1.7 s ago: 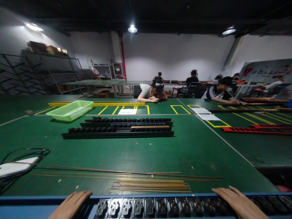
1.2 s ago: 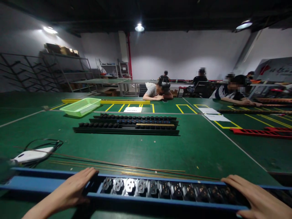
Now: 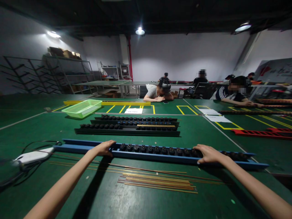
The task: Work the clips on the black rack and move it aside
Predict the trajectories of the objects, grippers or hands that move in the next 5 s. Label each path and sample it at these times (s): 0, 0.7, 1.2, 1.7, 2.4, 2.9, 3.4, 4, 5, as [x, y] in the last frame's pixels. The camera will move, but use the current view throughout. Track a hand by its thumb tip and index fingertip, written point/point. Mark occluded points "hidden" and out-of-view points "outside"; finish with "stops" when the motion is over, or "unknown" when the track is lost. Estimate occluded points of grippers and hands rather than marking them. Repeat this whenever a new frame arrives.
blue rail with black socket clips: [145, 152] [134, 147] [128, 145] [128, 144] [128, 145] [128, 145] [129, 146] [125, 148] [123, 148]
left hand: [111, 155]/[117, 143] [99, 147]/[102, 141] [98, 145]/[100, 138] [102, 145]/[105, 142] [105, 142]/[104, 140] [106, 145]/[102, 141] [101, 150]/[102, 143] [97, 158]/[99, 146] [101, 153]/[98, 147]
right hand: [200, 161]/[193, 149] [176, 150]/[175, 144] [172, 153]/[168, 136] [224, 152]/[218, 149] [209, 151]/[208, 148] [208, 153]/[209, 148] [213, 156]/[211, 149] [211, 155]/[212, 150] [207, 157]/[212, 150]

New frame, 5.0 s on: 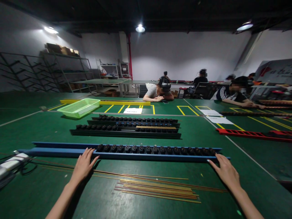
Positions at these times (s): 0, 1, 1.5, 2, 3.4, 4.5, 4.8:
blue rail with black socket clips: [121, 152] [122, 153] [125, 155] [132, 156] [121, 157] stops
left hand: [97, 157]/[95, 150] [108, 157]/[103, 153] [112, 158]/[107, 154] [119, 161]/[113, 157] [91, 161]/[89, 157] [89, 159]/[86, 155] [87, 167]/[83, 157]

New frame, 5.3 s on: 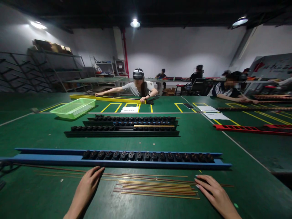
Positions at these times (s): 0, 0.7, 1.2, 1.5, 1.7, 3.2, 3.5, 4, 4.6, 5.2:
long thin copper rod: [120, 176] [121, 176] [121, 171] [122, 166] [121, 160] [121, 152] stops
left hand: [100, 176]/[103, 168] [101, 177]/[104, 171] [96, 172]/[100, 165] [105, 165]/[109, 158] [105, 158]/[106, 153] [93, 154]/[93, 145] [67, 166]/[64, 161] [78, 167]/[75, 158] [87, 167]/[84, 161] [89, 169]/[87, 161]
right hand: [199, 187]/[194, 180] [201, 184]/[199, 183] [230, 188]/[226, 179] unknown

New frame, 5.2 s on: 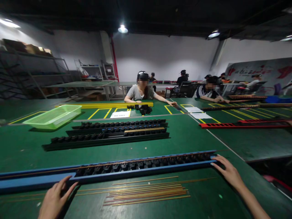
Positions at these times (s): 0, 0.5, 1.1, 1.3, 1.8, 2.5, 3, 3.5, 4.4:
blue rail with black socket clips: [109, 170] [110, 170] [112, 171] [112, 170] [113, 170] [110, 172] [110, 172] [109, 172] [119, 168]
long thin copper rod: [110, 164] [110, 164] [113, 163] [112, 162] [113, 162] [112, 164] [113, 164] [111, 163] [121, 163]
left hand: [75, 185]/[72, 176] [63, 180]/[66, 173] [81, 173]/[84, 160] [78, 176]/[84, 162] [75, 177]/[82, 162] [69, 172]/[75, 165] [69, 170]/[75, 164] [68, 170]/[75, 162] [147, 168]/[145, 156]
right hand: [214, 165]/[213, 159] [220, 161]/[216, 152] [227, 160]/[223, 148] [226, 162]/[219, 148] [222, 163]/[218, 149] [218, 162]/[214, 149] [218, 162]/[213, 149] [217, 162]/[212, 149] [157, 168]/[155, 156]

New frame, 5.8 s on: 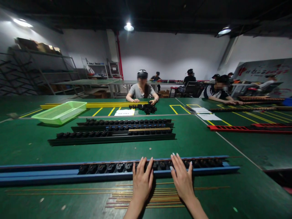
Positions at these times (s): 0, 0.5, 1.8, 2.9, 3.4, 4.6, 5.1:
right hand: [172, 168]/[171, 155] [178, 166]/[177, 154] [193, 162]/[193, 152] [196, 162]/[194, 151] [203, 163]/[200, 152] [211, 161]/[211, 151] [217, 162]/[216, 152]

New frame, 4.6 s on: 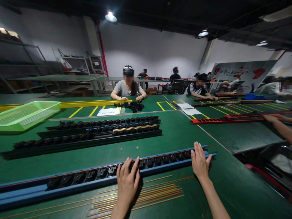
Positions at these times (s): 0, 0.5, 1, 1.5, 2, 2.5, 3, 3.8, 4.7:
right hand: [193, 153]/[193, 144] [198, 153]/[197, 144] [199, 154]/[198, 145] [198, 154]/[196, 146] [194, 156]/[191, 147] [187, 157]/[184, 147] [187, 157]/[185, 147] [184, 158]/[180, 147] [181, 159]/[178, 148]

